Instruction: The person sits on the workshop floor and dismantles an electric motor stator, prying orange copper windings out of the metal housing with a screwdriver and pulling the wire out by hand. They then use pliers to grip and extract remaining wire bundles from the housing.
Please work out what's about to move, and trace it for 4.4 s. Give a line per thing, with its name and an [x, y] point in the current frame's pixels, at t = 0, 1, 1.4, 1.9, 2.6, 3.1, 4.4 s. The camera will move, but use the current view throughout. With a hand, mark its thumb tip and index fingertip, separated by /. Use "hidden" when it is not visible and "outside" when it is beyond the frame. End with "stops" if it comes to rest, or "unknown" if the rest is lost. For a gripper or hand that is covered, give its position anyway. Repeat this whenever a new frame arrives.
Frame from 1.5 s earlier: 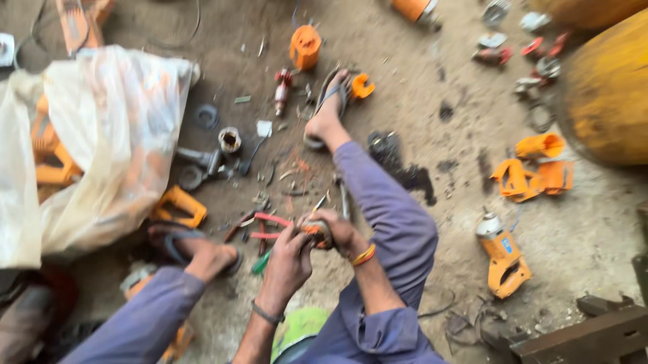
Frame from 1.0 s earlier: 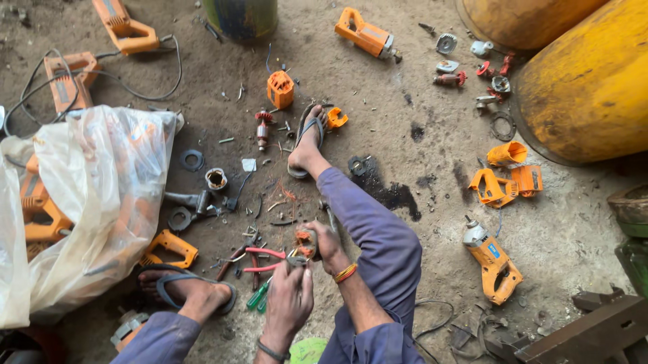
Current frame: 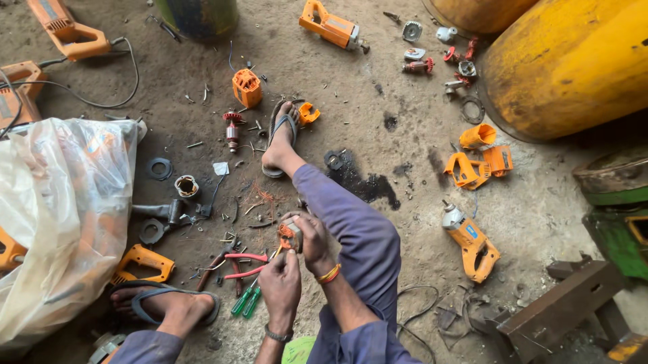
metal motor stator with copper windings: [290, 236] [275, 268] [268, 271] [287, 254] [284, 257] [274, 263] [338, 222]
left hand: [291, 254]/[290, 271] [273, 293]/[272, 283] [265, 286]/[259, 280] [255, 278]/[253, 269] [258, 270]/[253, 265] [245, 265]/[241, 268] [267, 251]/[262, 238]
right hand: [302, 220]/[288, 221] [281, 237]/[256, 260] [271, 245]/[254, 265] [289, 224]/[270, 240] [288, 227]/[266, 241] [277, 238]/[256, 249] [352, 205]/[333, 209]

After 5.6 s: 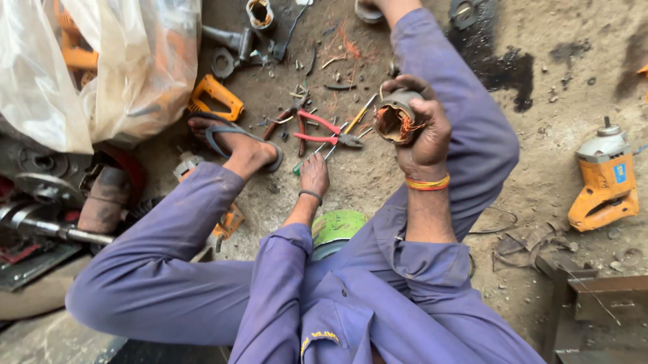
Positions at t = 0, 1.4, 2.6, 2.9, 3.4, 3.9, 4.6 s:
metal motor stator with copper windings: [398, 117] [406, 118] [402, 128] [397, 132] [402, 118] [391, 114] [370, 151]
long screwdriver with yellow shaft and green handle: [340, 135] [328, 206] [315, 171] [324, 181] [340, 176] [330, 173] [299, 175]
left hand: [322, 163]/[321, 154] [301, 267]/[314, 219] [289, 188]/[290, 176] [312, 194]/[296, 208] [321, 189]/[310, 209] [317, 188]/[304, 219] [284, 185]/[271, 202]
right hand: [420, 99]/[402, 78] [428, 86]/[408, 96] [422, 93]/[404, 98] [415, 90]/[396, 99] [449, 86]/[404, 89] [346, 138]/[387, 84] [356, 186]/[350, 139]

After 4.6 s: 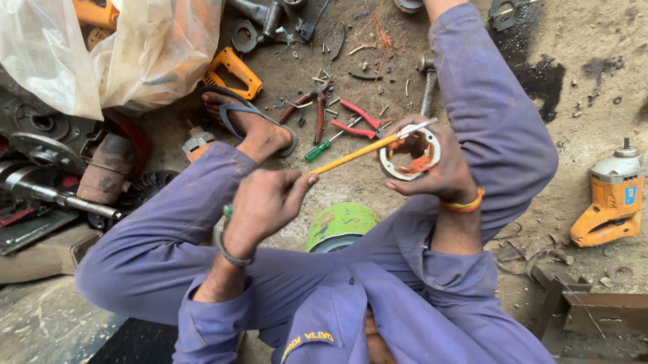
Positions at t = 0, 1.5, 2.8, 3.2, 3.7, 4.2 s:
metal motor stator with copper windings: [410, 153] [433, 109] [422, 157] [439, 142] [407, 142] [440, 133]
long screwdriver with yellow shaft and green handle: [326, 168] [348, 172] [353, 178] [349, 172] [346, 175] [330, 200]
left hand: [312, 178]/[296, 193] [333, 189]/[309, 209] [334, 194]/[314, 209] [332, 188]/[311, 206] [325, 189]/[305, 207] [312, 213]/[298, 224]
right hand: [392, 188]/[390, 137] [465, 94]/[420, 92] [485, 139]/[409, 134] [484, 140]/[449, 97] [465, 113]/[413, 104] [479, 101]/[442, 96]

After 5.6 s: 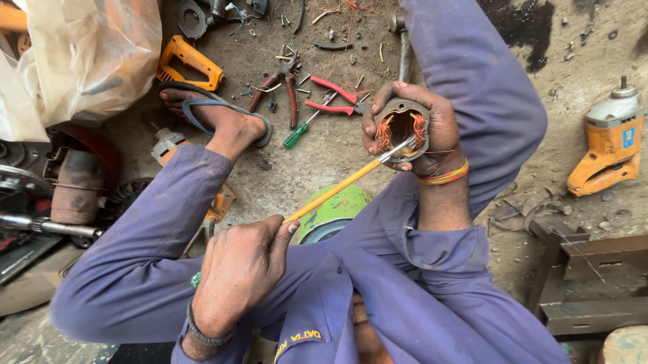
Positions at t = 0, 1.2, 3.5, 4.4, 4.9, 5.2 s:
metal motor stator with copper windings: [401, 129] [377, 138] [366, 66] [396, 77] [347, 114] [400, 80]
long screwdriver with yellow shaft and green handle: [305, 210] [323, 197] [381, 148] [351, 128] [252, 119] [346, 135]
left hand: [294, 227]/[278, 242] [310, 210]/[294, 235] [422, 191]/[416, 160] [312, 130]/[330, 155] [153, 81]/[151, 85] [328, 139]/[319, 113]
right hand: [402, 82]/[379, 108] [385, 87]/[357, 113] outside [432, 49]/[414, 49] [331, 115]/[327, 110] [434, 53]/[413, 50]

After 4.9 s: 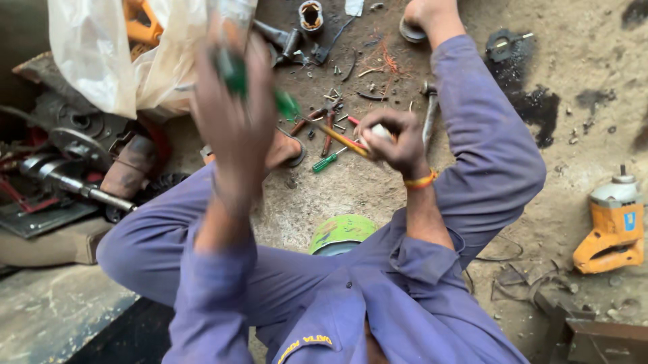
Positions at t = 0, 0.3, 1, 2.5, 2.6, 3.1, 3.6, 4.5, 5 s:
metal motor stator with copper windings: [379, 135] [424, 118] [361, 169] [369, 179] [355, 180] [446, 116] [447, 124] [463, 125] [470, 118]
long screwdriver with yellow shaft and green handle: [309, 119] [368, 167] [297, 136] [298, 157] [313, 155] [324, 186] [353, 209] [365, 228] [373, 219]
left hand: [252, 77]/[248, 81] [353, 167]/[349, 145] [330, 136]/[302, 128] [298, 124]/[271, 142] [341, 124]/[306, 138] [332, 196]/[334, 208] [342, 225]/[334, 227] [352, 244]/[336, 270] [371, 228]/[356, 253]
right hand: [366, 134]/[363, 130] [453, 102]/[437, 98] [354, 143]/[345, 158] [355, 154]/[353, 172] [346, 166]/[352, 181] [466, 100]/[452, 96] [486, 110]/[468, 101] [487, 118]/[477, 110] [502, 112]/[489, 102]

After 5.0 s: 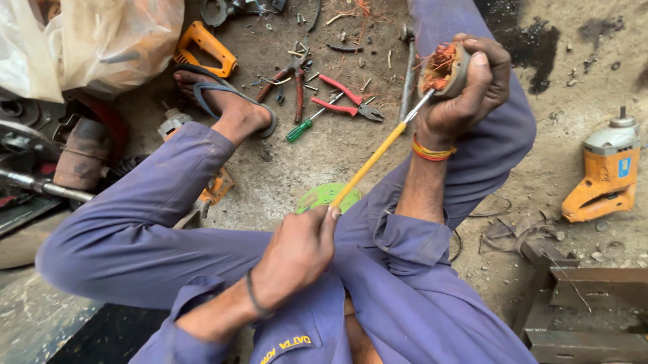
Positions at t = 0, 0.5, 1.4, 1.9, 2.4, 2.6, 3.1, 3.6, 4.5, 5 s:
metal motor stator with copper windings: [446, 70] [449, 61] [434, 82] [443, 76] [433, 77] [443, 75] [427, 79] [417, 85] [409, 85] [409, 79]
long screwdriver with yellow shaft and green handle: [339, 198] [360, 179] [326, 176] [327, 192] [337, 200] [356, 201] [331, 189] [334, 197] [359, 194] [354, 184]
left hand: [337, 210]/[324, 236] [366, 193]/[357, 214] [318, 191]/[297, 199] [318, 208]/[312, 227] [325, 219]/[313, 250] [342, 222]/[334, 265] [325, 199]/[307, 230] [328, 212]/[315, 251] [349, 207]/[342, 240] [345, 197]/[343, 216]
right hand: [482, 60]/[467, 48] [493, 48]/[477, 36] [477, 76]/[456, 45] [488, 66]/[473, 62] [460, 74]/[464, 63] [463, 77]/[471, 61] [441, 82]/[443, 75] [429, 89]/[424, 83] [426, 78]/[422, 69] [439, 57]/[437, 45]

